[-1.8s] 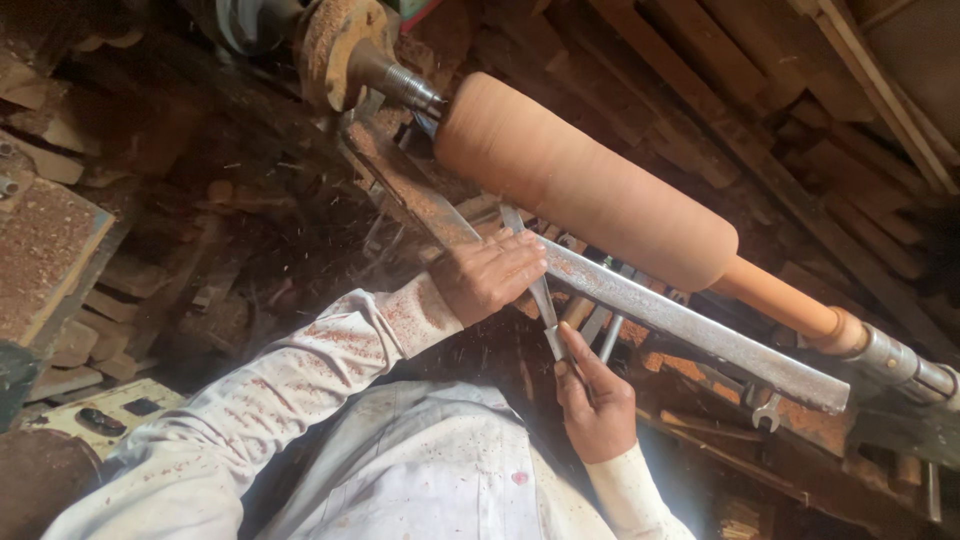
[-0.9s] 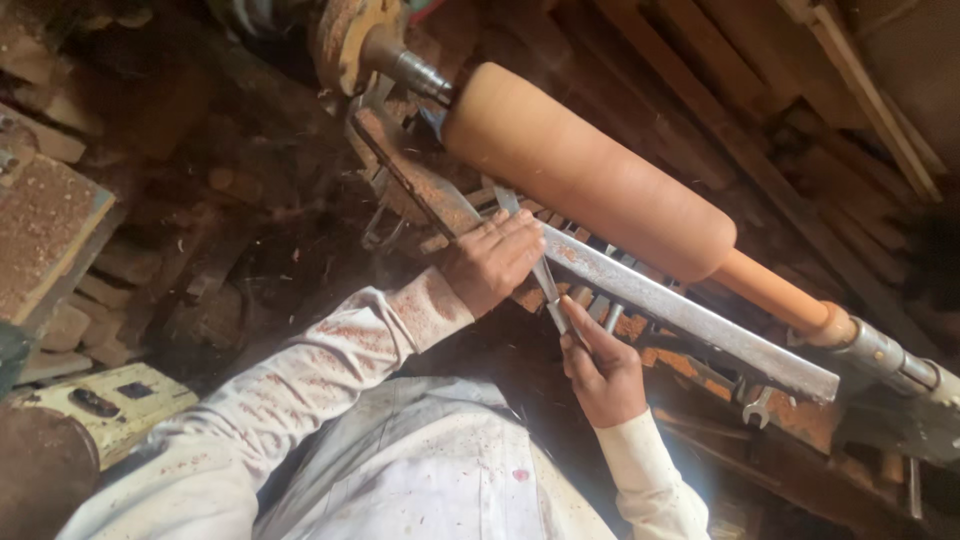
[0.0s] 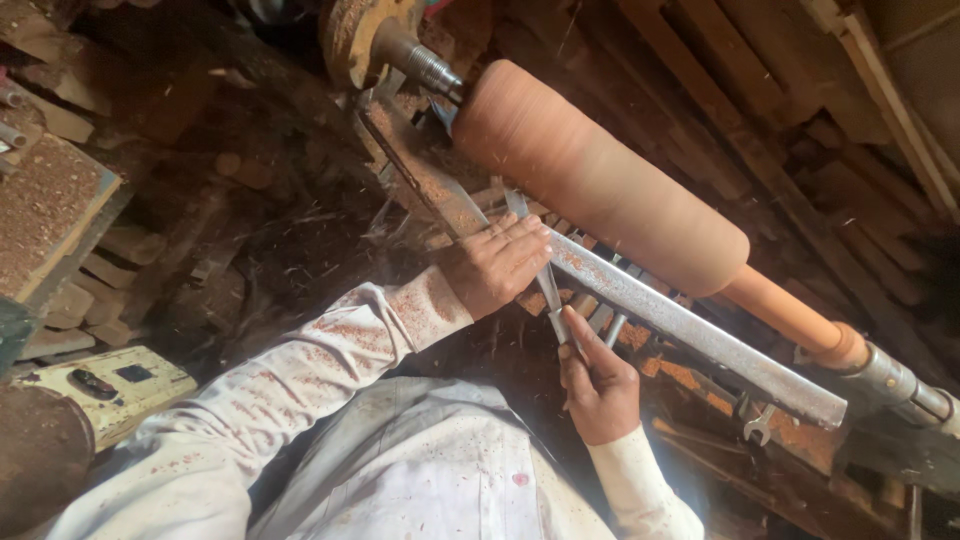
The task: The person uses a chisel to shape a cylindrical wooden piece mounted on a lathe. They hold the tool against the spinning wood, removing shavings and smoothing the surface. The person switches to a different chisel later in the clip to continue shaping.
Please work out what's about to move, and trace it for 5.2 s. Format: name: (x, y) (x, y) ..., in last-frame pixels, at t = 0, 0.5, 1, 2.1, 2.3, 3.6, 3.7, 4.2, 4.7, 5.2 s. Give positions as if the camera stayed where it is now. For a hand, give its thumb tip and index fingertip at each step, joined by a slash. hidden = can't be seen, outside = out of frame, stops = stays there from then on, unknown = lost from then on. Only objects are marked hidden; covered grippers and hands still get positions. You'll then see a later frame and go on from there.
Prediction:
flat steel wood-turning chisel: (547, 285) (551, 278) (621, 354) (590, 317) (589, 300) (576, 303) (577, 300) (563, 318) (575, 319) (586, 331)
left hand: (530, 265)/(540, 245) (533, 262)/(542, 243) (623, 327)/(641, 315) (571, 286)/(592, 271) (569, 275)/(591, 261) (561, 274)/(582, 261) (559, 269)/(579, 256) (561, 289)/(585, 282) (566, 287)/(592, 278) (583, 292)/(607, 287)
right hand: (567, 355)/(570, 313) (573, 346)/(572, 301) (605, 421)/(627, 385) (592, 383)/(602, 343) (599, 375)/(603, 333) (580, 377)/(591, 335) (586, 369)/(594, 328) (538, 390)/(564, 357) (562, 391)/(582, 352) (572, 394)/(594, 358)

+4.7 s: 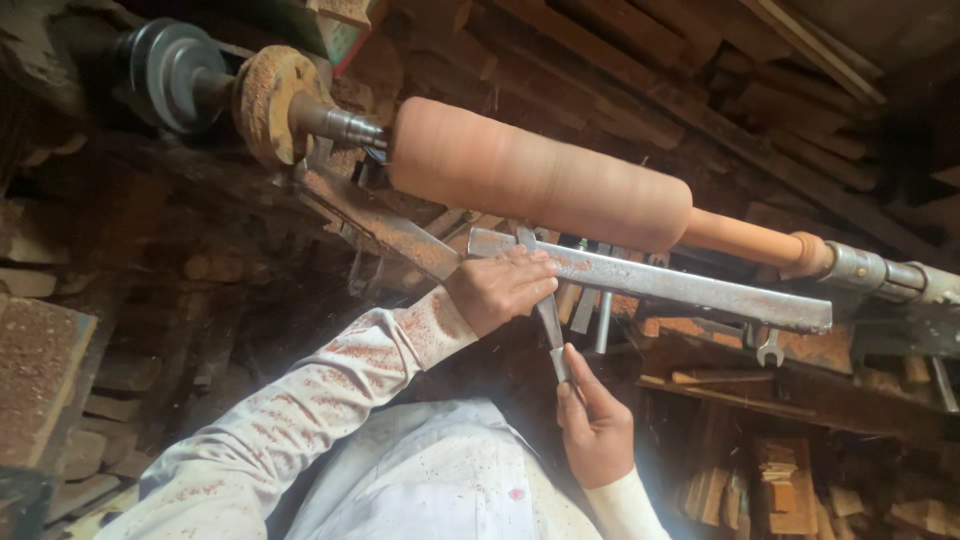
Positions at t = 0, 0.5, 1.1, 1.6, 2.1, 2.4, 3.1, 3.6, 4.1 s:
flat steel wood-turning chisel: (550, 321) (564, 329) (560, 331) (573, 319) (568, 334) (575, 325) (569, 342) (582, 331) (587, 339)
left hand: (530, 295)/(550, 279) (547, 294)/(566, 283) (549, 301)/(567, 288) (556, 292)/(571, 279) (561, 301)/(575, 292) (562, 296)/(579, 282) (564, 308)/(582, 300) (566, 301)/(587, 286) (570, 306)/(589, 294)
right hand: (562, 393)/(570, 350) (572, 393)/(583, 352) (565, 404)/(577, 363) (591, 386)/(595, 346) (566, 406)/(580, 367) (583, 400)/(592, 359) (561, 413)/(578, 374) (589, 402)/(599, 362) (600, 405)/(605, 361)

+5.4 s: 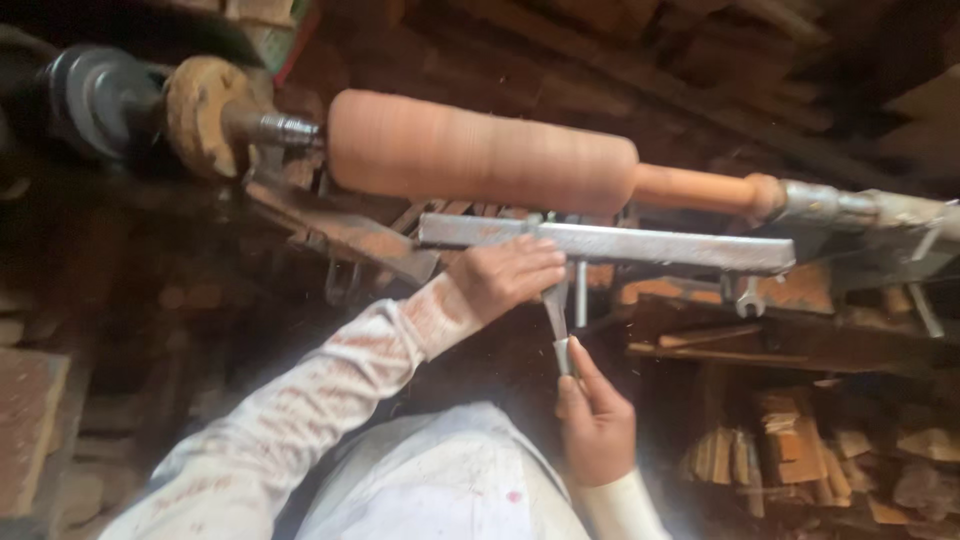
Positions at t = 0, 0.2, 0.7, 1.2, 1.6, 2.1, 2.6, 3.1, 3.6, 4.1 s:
flat steel wood-turning chisel: (557, 312) (546, 320) (561, 301) (567, 311) (561, 311) (576, 294) (561, 321) (580, 303) (597, 288) (574, 317)
left hand: (536, 279)/(553, 264) (537, 284)/(552, 275) (537, 273)/(553, 257) (548, 273)/(564, 261) (546, 275)/(564, 263) (549, 265)/(565, 246) (554, 282)/(573, 273) (560, 270)/(577, 256) (559, 268)/(576, 250) (564, 281)/(583, 271)
right hand: (565, 379)/(575, 338) (546, 393)/(562, 352) (580, 371)/(584, 329) (583, 374)/(588, 332) (567, 385)/(576, 342) (605, 360)/(603, 317) (560, 396)/(576, 357) (596, 375)/(601, 334) (622, 350)/(616, 309) (574, 390)/(587, 351)

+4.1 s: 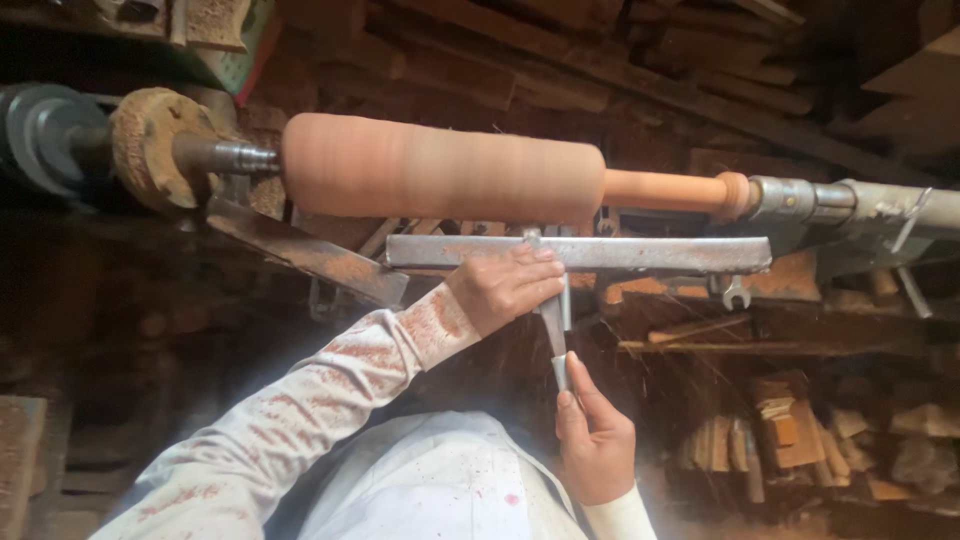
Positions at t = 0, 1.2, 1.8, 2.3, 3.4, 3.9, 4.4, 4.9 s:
flat steel wood-turning chisel: (554, 327) (586, 330) (612, 300) (608, 325) (651, 293) (639, 322) (660, 302) (638, 324)
left hand: (538, 293)/(556, 281) (573, 296)/(594, 283) (583, 276)/(599, 256) (599, 292)/(621, 279) (619, 278)/(635, 258) (629, 290)/(648, 276) (629, 281)/(646, 262) (624, 289)/(647, 277)
right hand: (561, 401)/(571, 359) (593, 402)/(603, 360) (644, 366)/(639, 324) (617, 400)/(625, 358) (686, 348)/(676, 306) (649, 393)/(653, 349) (687, 362)/(681, 321) (646, 392)/(654, 350)

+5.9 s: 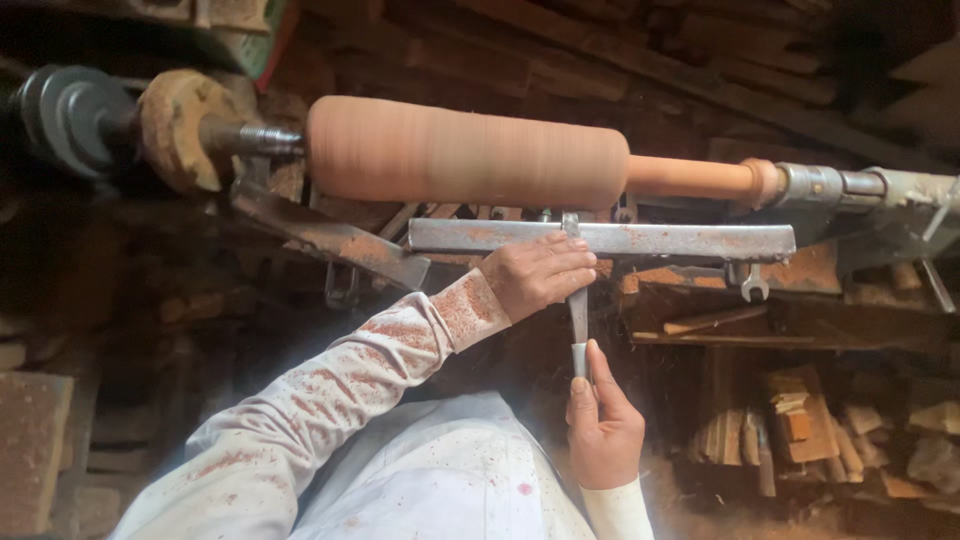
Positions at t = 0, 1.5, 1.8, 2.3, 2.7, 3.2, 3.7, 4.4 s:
flat steel wood-turning chisel: (579, 315) (501, 297) (489, 293) (478, 289) (475, 285) (470, 299) (467, 286) (474, 292)
left hand: (570, 281)/(585, 272) (472, 273)/(484, 253) (459, 279)/(470, 250) (449, 281)/(454, 246) (441, 267)/(447, 244) (444, 270)/(451, 254) (430, 267)/(439, 245) (447, 266)/(459, 247)
right hand: (575, 385)/(592, 347) (530, 364)/(528, 320) (524, 357)/(520, 314) (519, 350)/(510, 308) (515, 341)/(503, 301) (499, 363)/(497, 319) (511, 340)/(500, 300) (501, 362)/(502, 319)

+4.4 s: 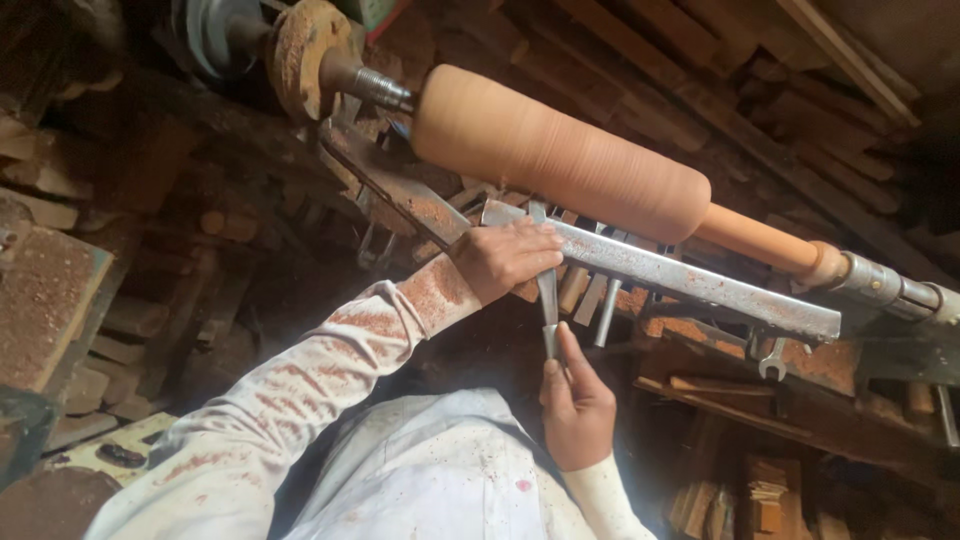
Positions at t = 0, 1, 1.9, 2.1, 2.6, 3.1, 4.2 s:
flat steel wood-turning chisel: (549, 297) (546, 312) (538, 291) (539, 288) (548, 289) (582, 321) (632, 347)
left hand: (537, 265)/(554, 251) (540, 275)/(558, 268) (523, 256)/(542, 244) (522, 257)/(541, 245) (527, 260)/(545, 244) (572, 288)/(591, 277) (629, 312)/(654, 308)
right hand: (549, 371)/(562, 331) (538, 382)/(555, 343) (549, 353)/(557, 311) (547, 355)/(554, 314) (558, 355)/(564, 314) (580, 389)/(595, 351) (611, 414)/(639, 381)

